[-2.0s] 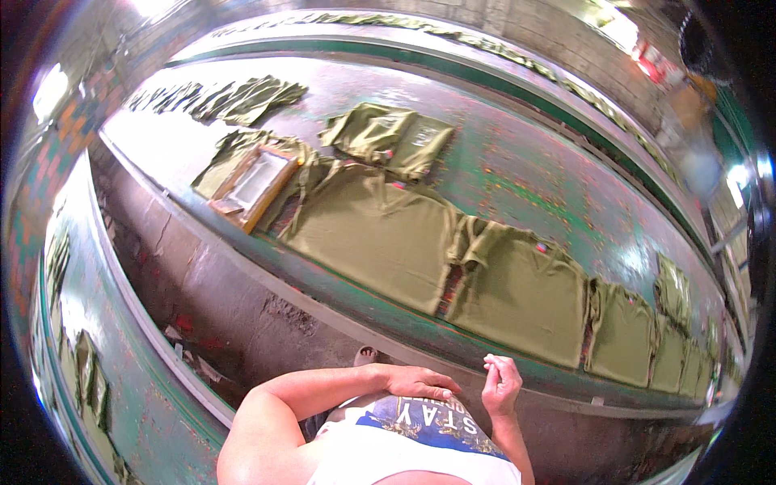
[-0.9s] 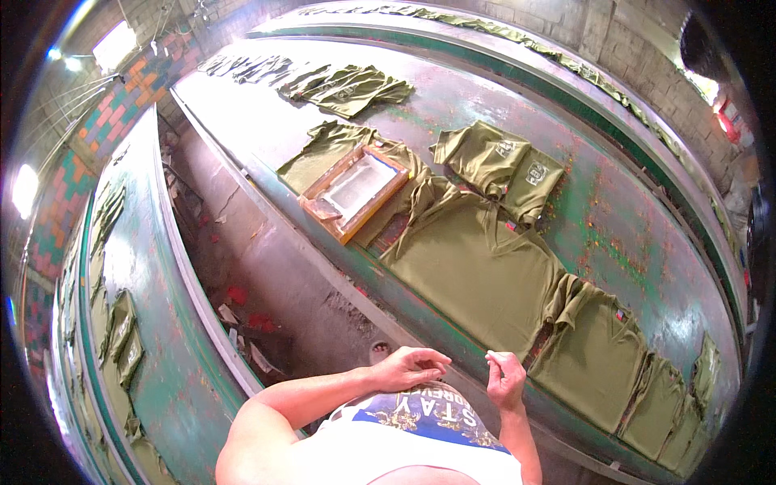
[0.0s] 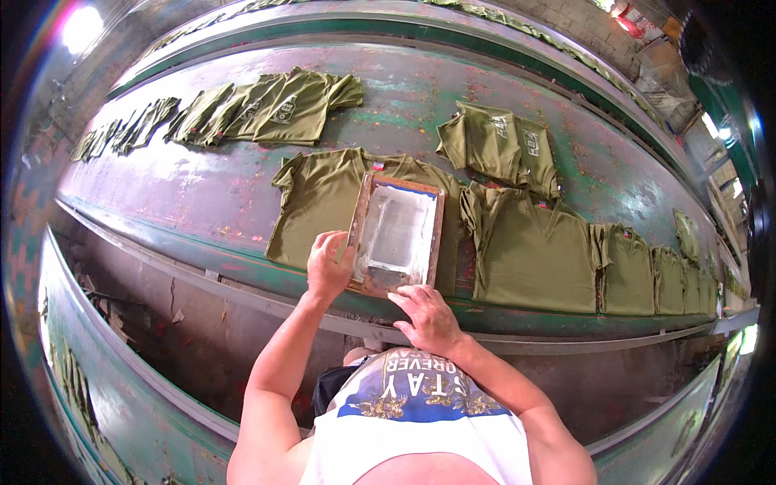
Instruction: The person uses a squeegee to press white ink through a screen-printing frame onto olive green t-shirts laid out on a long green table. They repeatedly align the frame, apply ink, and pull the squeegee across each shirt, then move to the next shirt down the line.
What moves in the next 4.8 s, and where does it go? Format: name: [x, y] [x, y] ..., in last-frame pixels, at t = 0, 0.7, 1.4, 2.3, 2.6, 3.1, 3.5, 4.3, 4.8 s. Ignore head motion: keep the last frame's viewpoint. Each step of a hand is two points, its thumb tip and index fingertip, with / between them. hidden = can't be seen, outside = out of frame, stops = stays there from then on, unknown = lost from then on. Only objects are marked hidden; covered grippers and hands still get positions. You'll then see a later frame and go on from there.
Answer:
wooden screen-printing frame: [396, 236] [399, 245] [399, 245] [397, 245] [398, 244] [397, 240] [397, 236] [561, 280] [546, 272]
small wooden-handled squeegee: [384, 283] [402, 220] [385, 281] [389, 260] [382, 283] [386, 289] [391, 301] [567, 328] [557, 317]
left hand: [350, 251]/[345, 235] [356, 253]/[355, 237] [355, 253]/[355, 239] [354, 251]/[354, 237] [355, 250]/[352, 236] [356, 253]/[358, 236] [351, 256]/[356, 243] [543, 295]/[550, 284] [528, 287]/[533, 281]
right hand: [399, 322]/[394, 299] [421, 227]/[407, 218] [406, 291]/[393, 280] [409, 268]/[394, 257] [398, 297]/[384, 283] [425, 294]/[431, 273] [433, 286]/[438, 270] [592, 313]/[591, 304] [576, 305]/[578, 293]

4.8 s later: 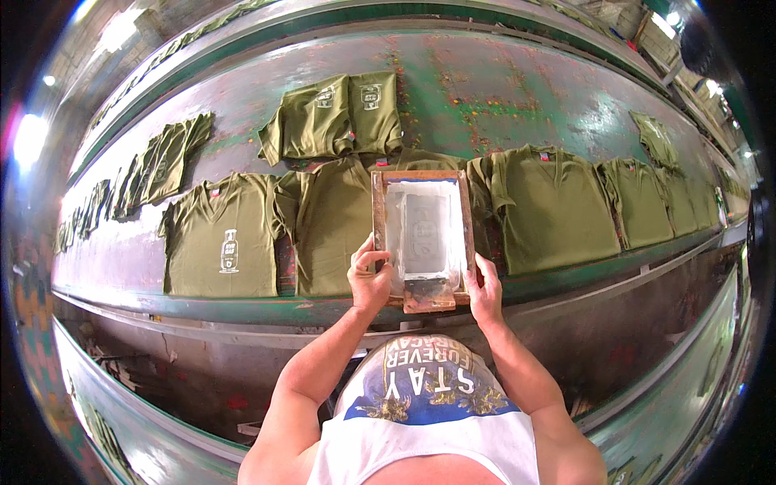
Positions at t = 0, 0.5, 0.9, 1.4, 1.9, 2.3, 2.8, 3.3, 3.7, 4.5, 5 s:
small wooden-handled squeegee: [428, 295] [427, 295] [427, 294] [428, 291] [427, 277] [459, 248] [460, 253] [442, 205] [412, 193] [424, 258] [417, 244]
left hand: [387, 264]/[388, 256] [382, 266]/[383, 257] [381, 266]/[381, 258] [382, 258]/[372, 241] [381, 246]/[371, 223] [387, 246]/[377, 221] [391, 244]/[380, 214] [385, 247]/[373, 220] [381, 250]/[366, 229] stops
right hand: [466, 271]/[473, 254] [461, 272]/[471, 252] [459, 274]/[469, 252] [452, 287]/[454, 267] [442, 281]/[434, 271] [458, 258]/[467, 254] [456, 262]/[465, 266] [437, 214]/[434, 206] [435, 197]/[419, 189] [443, 252]/[428, 253] [436, 249]/[419, 241]

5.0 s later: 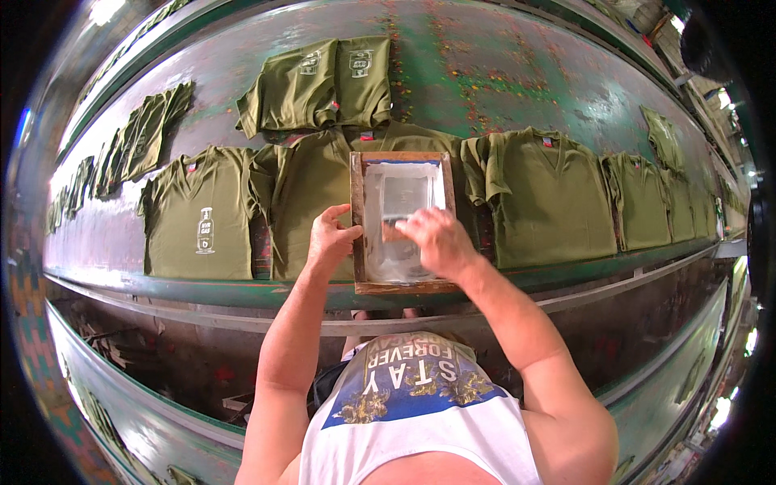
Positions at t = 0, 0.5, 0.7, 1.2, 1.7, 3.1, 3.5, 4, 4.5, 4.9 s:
wooden screen-printing frame: [404, 222] [404, 220] [405, 219] [421, 229] stops
small wooden-handled squeegee: [400, 230] [396, 279] [410, 286] [423, 292] hidden hidden hidden hidden hidden hidden
left hand: [360, 230]/[348, 208] [352, 227]/[343, 205] [352, 222]/[344, 200] [346, 206]/[339, 177] [520, 287]/[533, 274] [553, 350]/[555, 347] [574, 380]/[570, 376] [579, 384]/[576, 387] [626, 361]/[624, 362] [641, 349]/[639, 349]
right hand: [421, 236]/[403, 226] [399, 305]/[396, 282] [399, 313]/[402, 298] [467, 356]/[473, 346] [591, 393]/[601, 389] [559, 403]/[574, 396] [560, 392]/[574, 390] [563, 395]/[579, 395] [588, 419]/[589, 427] [576, 428]/[582, 432]

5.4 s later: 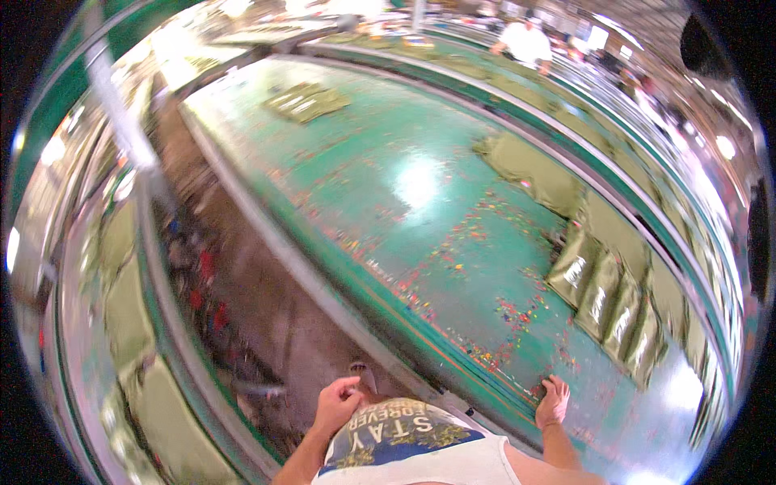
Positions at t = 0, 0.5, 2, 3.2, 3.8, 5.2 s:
left hand: [358, 393]/[356, 379] [316, 337]/[318, 323] [221, 217]/[224, 212] [197, 157]/[211, 162] [204, 150]/[218, 156] [199, 134]/[208, 139]
right hand: [546, 393]/[545, 381] [463, 321]/[460, 303] [380, 239]/[384, 229] [246, 152]/[245, 147] [256, 143]/[254, 139] [223, 128]/[224, 124]

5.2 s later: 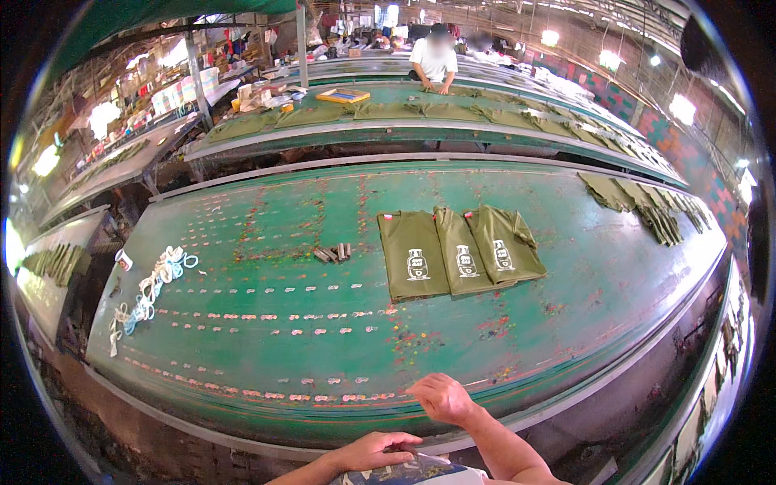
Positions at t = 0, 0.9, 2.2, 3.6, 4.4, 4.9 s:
left hand: [409, 457]/[418, 440] [285, 453]/[302, 442] [148, 435]/[156, 424] [96, 387]/[105, 382] [83, 379]/[92, 375] [84, 372]/[93, 368]
right hand: [418, 398]/[411, 393] [294, 420]/[283, 413] [168, 412]/[162, 406] [113, 363]/[111, 359] [95, 365]/[92, 360] [94, 352]/[93, 348]

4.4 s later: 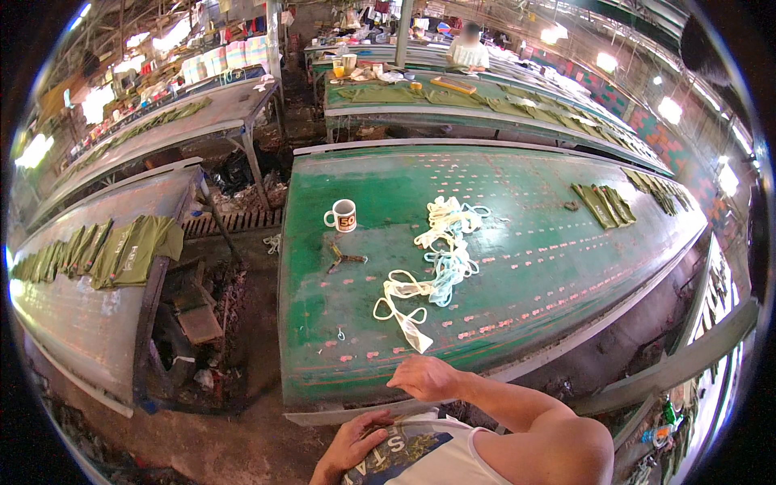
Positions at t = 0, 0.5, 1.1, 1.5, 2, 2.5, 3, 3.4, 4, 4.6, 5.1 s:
left hand: [385, 432]/[385, 414] [368, 421]/[369, 404] [265, 418]/[279, 410] [217, 421]/[234, 413] [207, 397]/[221, 387] [215, 323]/[228, 315] [231, 269]/[245, 268] [234, 220]/[247, 222] [245, 175]/[257, 178] [281, 134]/[284, 136] [301, 118]/[300, 120]
right hand: [402, 388]/[392, 384] [377, 369]/[368, 365] [286, 390]/[279, 385] [235, 389]/[232, 383] [233, 376]/[232, 370] [244, 305]/[243, 300] [255, 264]/[253, 260] [247, 221]/[243, 215] [263, 174]/[263, 173] [305, 133]/[302, 133] [309, 126]/[309, 123]

